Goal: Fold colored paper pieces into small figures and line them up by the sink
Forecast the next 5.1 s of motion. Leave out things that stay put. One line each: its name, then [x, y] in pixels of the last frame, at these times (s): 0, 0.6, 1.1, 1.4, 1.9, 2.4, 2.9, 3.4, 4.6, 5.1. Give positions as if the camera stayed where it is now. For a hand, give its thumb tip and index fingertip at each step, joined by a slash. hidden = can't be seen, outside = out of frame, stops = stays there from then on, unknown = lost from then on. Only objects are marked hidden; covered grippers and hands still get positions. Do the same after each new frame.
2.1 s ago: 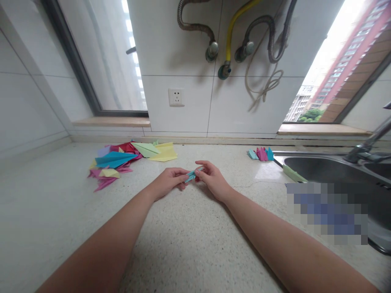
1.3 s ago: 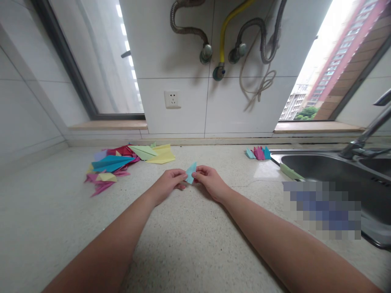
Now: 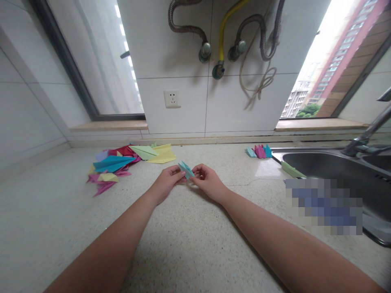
light blue origami figure: [188, 171] [191, 169] [188, 172] [186, 176] [189, 177] [191, 182] [190, 182] [191, 185] [186, 187] [186, 184]
left hand: [187, 172]/[189, 170] [188, 174]/[190, 169] [188, 171]/[189, 173] [184, 168]/[184, 173] [184, 168]/[185, 176] [187, 172]/[187, 178] [188, 172]/[187, 180] [189, 172]/[184, 181] [186, 175]/[182, 182] [184, 170]/[181, 177]
right hand: [189, 178]/[192, 174] [191, 177]/[195, 173] [191, 180]/[190, 174] [192, 183]/[188, 176] [191, 177]/[193, 175] [191, 178]/[189, 179] [190, 179]/[189, 180] [191, 187]/[188, 189] [188, 190]/[193, 195] [188, 186]/[186, 187]

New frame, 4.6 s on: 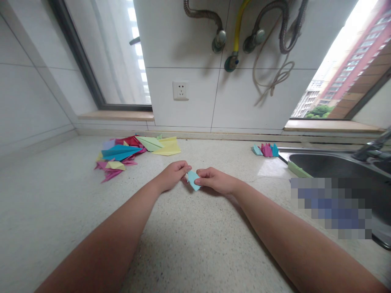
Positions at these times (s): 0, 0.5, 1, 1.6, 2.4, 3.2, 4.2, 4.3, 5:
light blue origami figure: [193, 179] [193, 176] [194, 170] [195, 168] [242, 139] [257, 149] stops
left hand: [193, 168]/[188, 175] [191, 163]/[188, 170] [192, 165]/[191, 161] [193, 165]/[189, 166] [192, 165]/[194, 167] [192, 167]/[193, 170] stops
right hand: [196, 183]/[200, 187] [195, 179]/[192, 179] [198, 172]/[196, 171] [198, 174]/[202, 169] [240, 148]/[245, 146] [257, 154]/[259, 154] [257, 154]/[261, 154] stops

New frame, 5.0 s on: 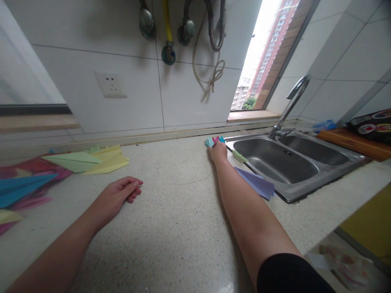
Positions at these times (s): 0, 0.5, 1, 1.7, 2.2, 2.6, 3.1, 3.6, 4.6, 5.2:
right hand: [209, 147]/[214, 145] [211, 144]/[212, 146] [178, 163]/[180, 159] [167, 168]/[168, 164] [214, 153]/[219, 150] [214, 152]/[218, 150] [212, 153]/[216, 150] [210, 153]/[211, 150] [207, 154]/[207, 146] [220, 148]/[223, 143]

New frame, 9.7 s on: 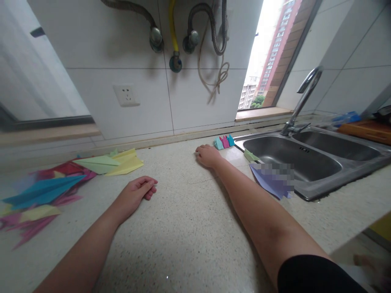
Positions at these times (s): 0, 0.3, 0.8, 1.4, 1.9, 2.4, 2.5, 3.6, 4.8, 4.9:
magenta origami figure: [33, 229] [33, 229] [33, 229] [33, 229] [33, 229] [33, 229] [33, 229] [33, 229] [107, 191] [112, 188]
teal paper airplane: [42, 192] [42, 192] [42, 192] [42, 192] [42, 192] [42, 192] [42, 192] [42, 192] [62, 192] [64, 192]
lavender folded paper: hidden hidden hidden hidden [13, 187] [13, 187] [13, 187] hidden hidden outside
left hand: [155, 182]/[157, 184] [155, 181]/[158, 185] [155, 181]/[157, 184] [155, 181]/[158, 184] [153, 185]/[157, 186] [155, 188]/[160, 187] [157, 187]/[161, 187] [90, 184]/[86, 177] unknown
right hand: [200, 155]/[197, 153] [204, 154]/[206, 151] [206, 152]/[210, 150] [195, 156]/[194, 155] [144, 189]/[141, 182] [152, 203]/[148, 186] [155, 202]/[151, 184] [168, 181]/[162, 177] [171, 187]/[163, 186] [170, 188]/[163, 186]

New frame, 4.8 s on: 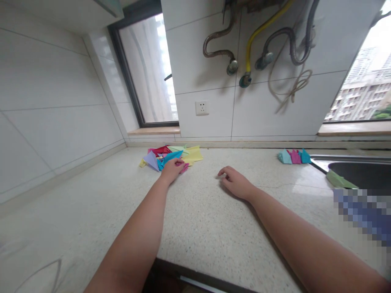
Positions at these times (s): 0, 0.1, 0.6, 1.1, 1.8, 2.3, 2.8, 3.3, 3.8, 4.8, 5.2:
magenta origami figure: [183, 168] [186, 167] [210, 182] [215, 176] [215, 170] [215, 172] [213, 174] [217, 170] [217, 167] [213, 172] [214, 175]
right hand: [226, 180]/[220, 177] [225, 180]/[219, 177] [216, 177]/[215, 178] [218, 173]/[217, 174] [218, 174]/[219, 176] [218, 174]/[222, 178] [216, 177]/[218, 179] [220, 169]/[220, 175] [218, 169]/[219, 178] [215, 175]/[217, 181] [215, 177]/[216, 167]

